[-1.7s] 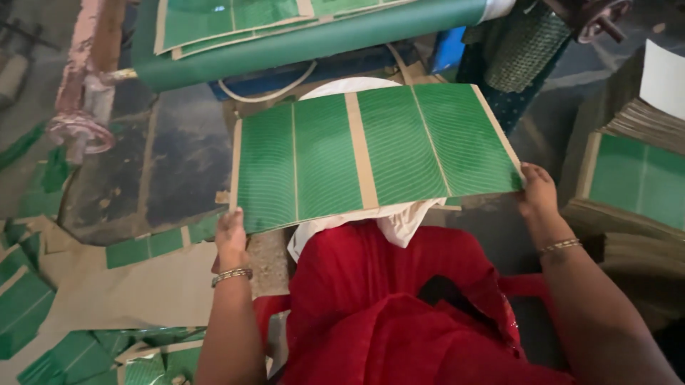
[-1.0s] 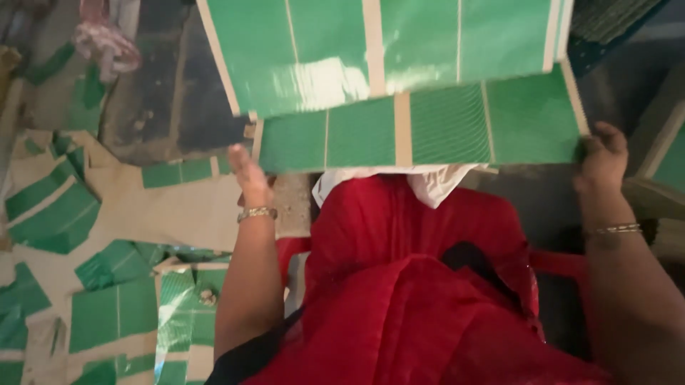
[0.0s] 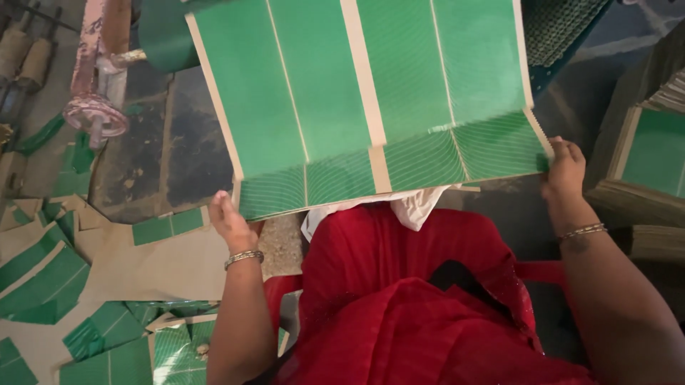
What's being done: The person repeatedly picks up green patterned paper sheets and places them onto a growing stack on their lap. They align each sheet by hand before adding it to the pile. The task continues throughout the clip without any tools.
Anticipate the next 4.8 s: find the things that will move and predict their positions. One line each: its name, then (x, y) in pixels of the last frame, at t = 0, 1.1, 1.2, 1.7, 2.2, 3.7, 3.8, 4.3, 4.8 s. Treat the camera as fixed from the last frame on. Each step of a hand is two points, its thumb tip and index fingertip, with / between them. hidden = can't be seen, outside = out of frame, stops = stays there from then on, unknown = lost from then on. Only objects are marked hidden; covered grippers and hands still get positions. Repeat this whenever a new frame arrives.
stack of green patterned paper sheets: (387, 166) (383, 158) (387, 167) (375, 117) (374, 117) (381, 125) (382, 133) (392, 169) (378, 118)
left hand: (224, 193)/(227, 191) (224, 188)/(224, 184) (224, 186)/(223, 183) (227, 183)/(234, 183) (226, 182)/(233, 181) (232, 184)/(222, 179) (232, 181)/(222, 175) (228, 182)/(224, 177) (241, 183)/(234, 175)
right hand: (559, 136)/(551, 139) (545, 132)/(543, 128) (557, 129)/(558, 125) (548, 131)/(545, 123) (547, 129)/(543, 124) (557, 125)/(549, 120) (556, 124)/(548, 123) (565, 121)/(562, 116) (566, 122)/(564, 118)

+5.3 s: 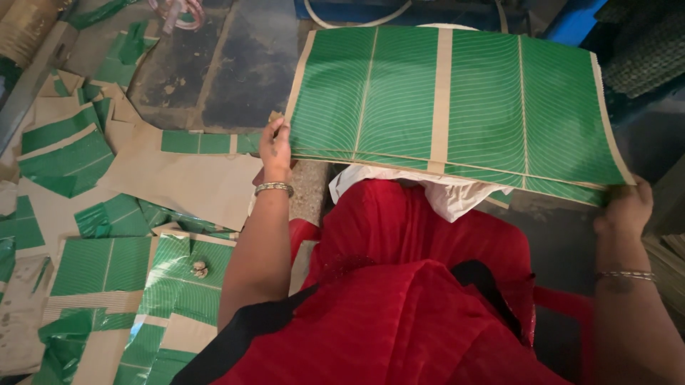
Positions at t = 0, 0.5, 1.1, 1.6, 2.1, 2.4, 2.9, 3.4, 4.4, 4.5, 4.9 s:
stack of green patterned paper sheets: (447, 107) (447, 107) (444, 155) (448, 107) (446, 107) (447, 107) (445, 162) (450, 105) (448, 120) (448, 134) (452, 99)
left hand: (287, 125)/(284, 120) (282, 122)/(283, 119) (259, 118)/(258, 114) (286, 126)/(277, 118) (283, 122)/(279, 119) (283, 127)/(283, 125) (267, 118)/(261, 113) (286, 125)/(285, 121) (278, 118)/(269, 113) (268, 116)/(260, 113) (284, 124)/(281, 117)
right hand: (630, 182)/(626, 173) (622, 174)/(621, 172) (645, 174)/(630, 171) (615, 178)/(614, 171) (620, 174)/(616, 172) (649, 176)/(627, 180) (632, 175)/(623, 174) (634, 176)/(629, 173) (631, 172)/(623, 173) (631, 171)/(622, 174) (649, 174)/(627, 165)

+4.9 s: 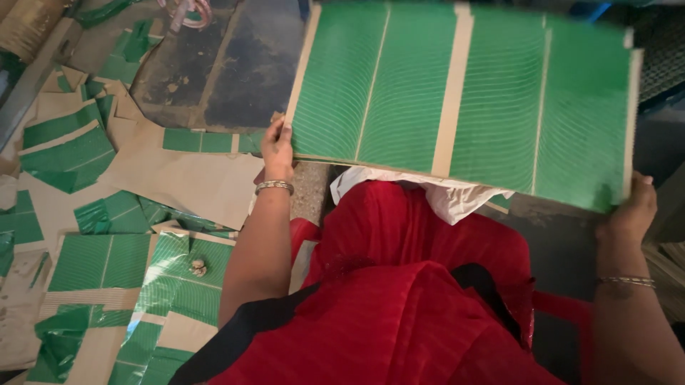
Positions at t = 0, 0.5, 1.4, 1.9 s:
left hand: (287, 125)/(284, 118) (286, 123)/(285, 123) (274, 126)/(262, 115) (290, 123)/(287, 116)
right hand: (651, 178)/(629, 169) (641, 177)/(625, 177) (627, 176)/(624, 172) (641, 176)/(621, 170)

